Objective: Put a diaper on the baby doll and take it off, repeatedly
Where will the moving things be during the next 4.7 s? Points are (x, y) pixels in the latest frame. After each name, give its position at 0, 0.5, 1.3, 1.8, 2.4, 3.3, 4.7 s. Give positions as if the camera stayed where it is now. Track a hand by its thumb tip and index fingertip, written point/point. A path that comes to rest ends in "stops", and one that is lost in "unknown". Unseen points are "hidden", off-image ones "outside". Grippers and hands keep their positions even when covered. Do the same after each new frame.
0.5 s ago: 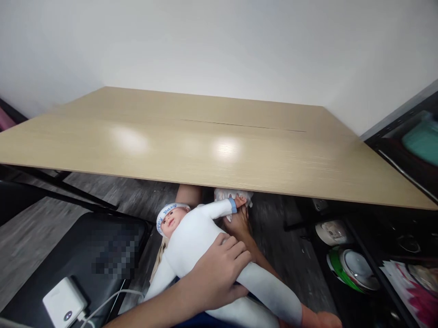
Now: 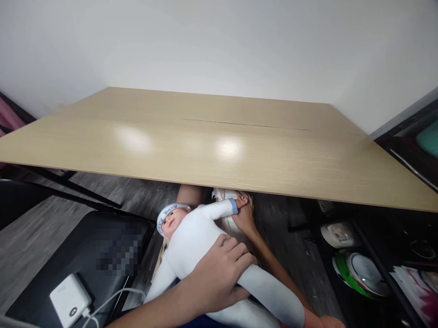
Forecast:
baby doll in white outfit: (215, 256) (216, 256) (215, 279) (239, 203) (231, 178) (228, 132) (228, 121)
left hand: (249, 291)/(253, 264) (253, 291)/(255, 264) (176, 272)/(167, 246) (203, 176)/(208, 162) (200, 155)/(191, 152) (206, 120)/(198, 116) (192, 119)/(189, 110)
right hand: (231, 204)/(232, 192) (251, 217)/(254, 207) (217, 230)/(206, 215) (272, 173)/(273, 169) (263, 160)/(265, 162) (249, 125)/(255, 124) (261, 128)/(268, 117)

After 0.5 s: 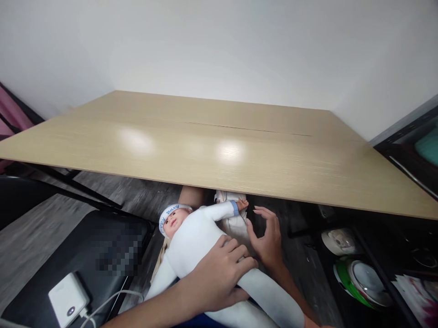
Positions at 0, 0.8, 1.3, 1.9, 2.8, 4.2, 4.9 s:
baby doll in white outfit: (216, 258) (215, 280) (239, 205) (231, 180) (230, 136) (230, 125) (228, 120)
white diaper with orange print: (231, 208) (231, 208) (231, 208) (231, 208) (231, 208) (231, 208) (233, 225)
left hand: (251, 293)/(254, 267) (175, 273)/(167, 246) (205, 177)/(210, 164) (202, 157)/(193, 154) (209, 123)/(201, 119) (195, 122)/(192, 114) (206, 205)/(198, 206)
right hand: (250, 219)/(253, 210) (217, 231)/(207, 215) (272, 176)/(273, 172) (263, 164)/(266, 166) (250, 129)/(256, 129) (262, 133)/(269, 123) (248, 213)/(250, 208)

